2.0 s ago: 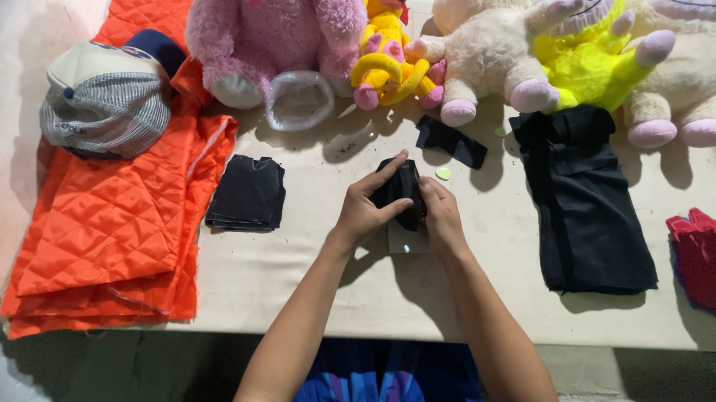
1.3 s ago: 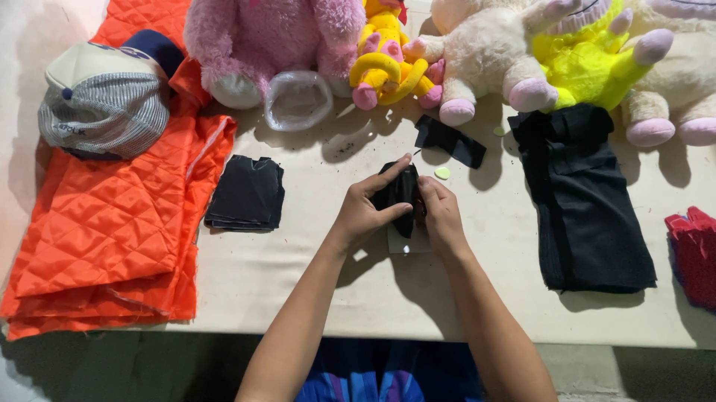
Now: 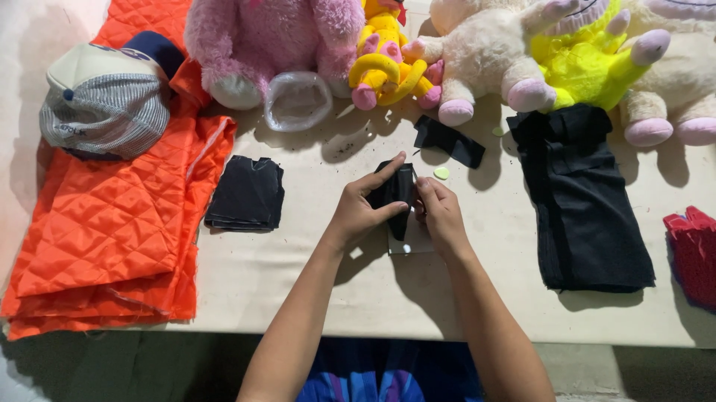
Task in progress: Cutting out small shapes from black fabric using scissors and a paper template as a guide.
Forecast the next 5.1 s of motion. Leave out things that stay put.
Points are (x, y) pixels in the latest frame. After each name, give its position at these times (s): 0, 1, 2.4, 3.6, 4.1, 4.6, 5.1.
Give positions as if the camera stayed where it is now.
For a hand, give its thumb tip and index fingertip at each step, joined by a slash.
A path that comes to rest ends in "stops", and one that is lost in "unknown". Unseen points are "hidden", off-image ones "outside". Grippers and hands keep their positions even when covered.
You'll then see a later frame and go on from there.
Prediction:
small black fabric piece: (395, 193) (386, 191) (377, 204) (399, 182) (393, 166) (379, 171) (377, 162)
black thread snips: (416, 190) (441, 189) (371, 104) (444, 178) (432, 178) (419, 173) (419, 168)
left hand: (410, 209)/(402, 157) (397, 199)/(391, 157) (385, 181)/(389, 168) (370, 169)/(367, 150) (394, 185)/(383, 205) (368, 166)/(365, 176) (376, 164)/(366, 168)
right hand: (422, 177)/(413, 198) (442, 170)/(431, 181) (352, 102)/(352, 96) (425, 180)/(419, 182) (418, 186)/(418, 188) (401, 183)/(411, 190) (396, 177)/(406, 183)

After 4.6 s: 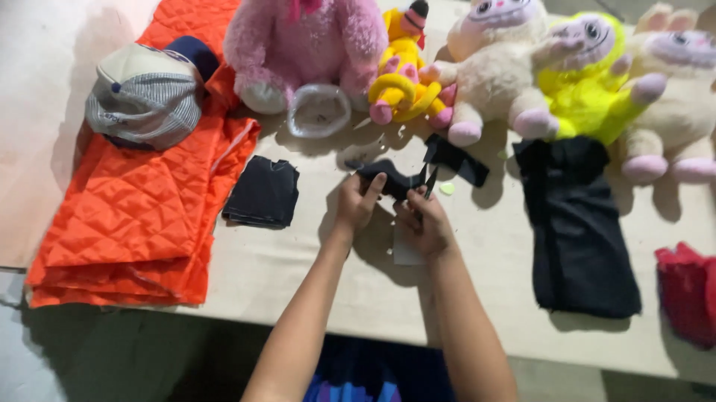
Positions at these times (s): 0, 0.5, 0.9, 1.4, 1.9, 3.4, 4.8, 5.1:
small black fabric piece: (390, 180) (389, 171) (378, 170) (388, 172) (386, 172) (376, 159) (383, 162) (386, 163)
black thread snips: (427, 184) (428, 180) (429, 180) (426, 182) (421, 184) (397, 189) (402, 192) (404, 191)
left hand: (381, 174)/(377, 183) (389, 172)/(378, 176) (381, 167)/(325, 132) (391, 179)/(392, 162) (377, 176)/(385, 159) (391, 179)/(365, 141) (396, 185)/(368, 138) (399, 187)/(370, 139)
right hand: (410, 192)/(419, 199) (406, 186)/(415, 193) (406, 179)/(406, 175) (403, 180)/(405, 169) (399, 186)/(403, 173) (400, 185)/(386, 188) (406, 184)/(393, 185) (407, 184)/(396, 187)

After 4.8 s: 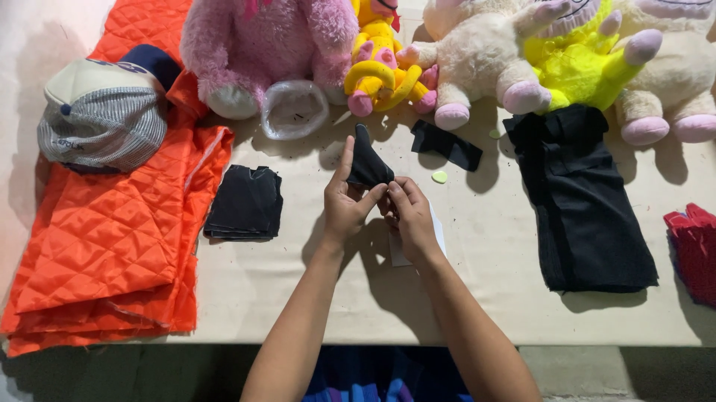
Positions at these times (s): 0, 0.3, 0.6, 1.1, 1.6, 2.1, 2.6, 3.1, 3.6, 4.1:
small black fabric piece: (367, 163) (370, 164) (372, 164) (357, 160) (378, 169) (384, 208) (369, 196) (371, 196) (364, 189) (376, 189)
black thread snips: (392, 192) (393, 191) (396, 191) (414, 183) (441, 174) (421, 186) (412, 182) (414, 180) (404, 191) (403, 193)
left hand: (384, 186)/(348, 139) (387, 188)/(350, 140) (388, 189)/(352, 142) (372, 182)/(332, 132) (398, 189)/(354, 138) (393, 210)/(395, 196) (378, 191)/(359, 148) (364, 181)/(384, 176) (375, 183)/(373, 168) (391, 196)/(387, 167)
right hand: (394, 184)/(381, 186) (395, 183)/(384, 187) (397, 182)/(386, 190) (417, 172)/(397, 176) (420, 172)/(418, 175) (402, 197)/(398, 199) (390, 191)/(390, 189) (401, 178)/(394, 178) (399, 188)/(393, 184) (405, 180)/(398, 207)

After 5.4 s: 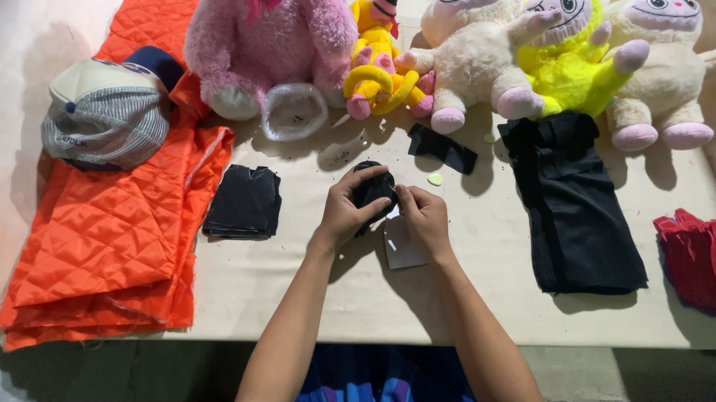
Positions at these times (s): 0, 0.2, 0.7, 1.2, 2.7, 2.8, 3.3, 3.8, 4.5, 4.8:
small black fabric piece: (375, 191) (378, 195) (379, 197) (381, 200) (384, 204) (384, 205) stops
left hand: (389, 201)/(384, 167) (394, 205)/(388, 168) (398, 210)/(391, 167) (401, 216)/(393, 165) (405, 225)/(394, 160) (405, 223)/(392, 159) (406, 227)/(395, 158) (407, 229)/(392, 155) (407, 230)/(384, 152) (407, 232)/(385, 154)

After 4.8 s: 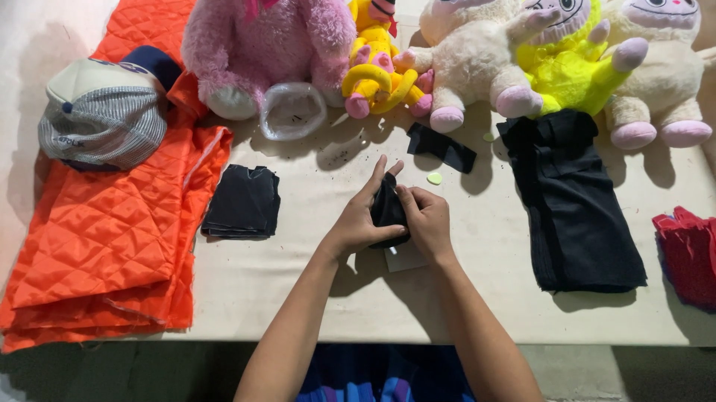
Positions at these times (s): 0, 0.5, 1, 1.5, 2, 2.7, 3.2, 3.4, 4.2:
small black fabric piece: (388, 208) (389, 208) (383, 215) (383, 217) stops
black thread snips: (401, 195) (401, 193) (401, 198) (401, 197) (402, 196) (403, 196) (404, 189) (411, 184) (396, 199)
left hand: (406, 232)/(385, 153) (406, 231)/(382, 153) (388, 196)/(391, 164) (393, 200)/(398, 176) (393, 195)/(399, 181) (394, 199)/(399, 185) (391, 192)/(394, 185) (392, 199)/(388, 192) (377, 186)/(378, 176)
right hand: (404, 185)/(397, 201) (406, 184)/(399, 206) (406, 186)/(409, 219) (405, 186)/(400, 216) (405, 185)/(400, 213) (405, 183)/(399, 213) (415, 181)/(396, 198) (419, 181)/(402, 188) (389, 201)/(388, 192)

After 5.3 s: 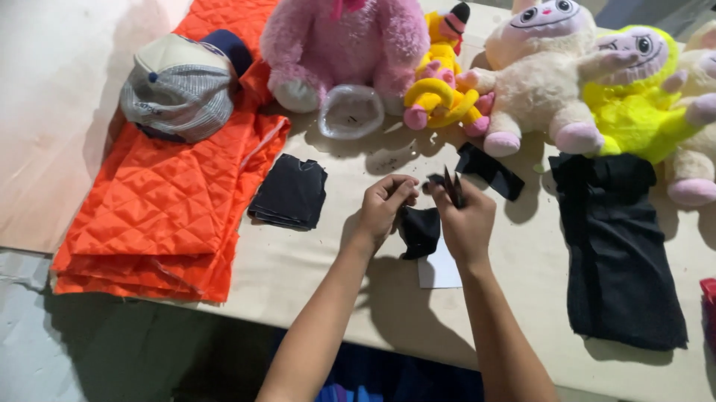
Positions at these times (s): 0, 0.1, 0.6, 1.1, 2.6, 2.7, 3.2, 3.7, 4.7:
small black fabric piece: (420, 231) (420, 231) (413, 232) (428, 233) (427, 217) (426, 216) (426, 217) (429, 215) (418, 216)
black thread snips: (453, 189) (434, 159) (375, 108) (462, 208) (472, 202) (472, 200) (472, 201) (476, 211) (445, 202)
thin black fabric scrap: (432, 181) (416, 155) (351, 112) (359, 116) stops
left hand: (411, 180)/(415, 180) (417, 183)/(421, 182) (415, 189)/(417, 195) (434, 204)/(429, 204) (429, 197)/(428, 185) (428, 194)/(426, 185) (433, 205)/(428, 186) (429, 212)/(427, 193) (430, 197)/(429, 189)
right hand: (431, 183)/(431, 193) (413, 157)/(422, 173) (366, 119)/(377, 107) (450, 197)/(451, 191) (445, 208)/(450, 202) (446, 207)/(450, 200) (445, 206)/(450, 201) (445, 213)/(450, 213) (452, 196)/(440, 206)

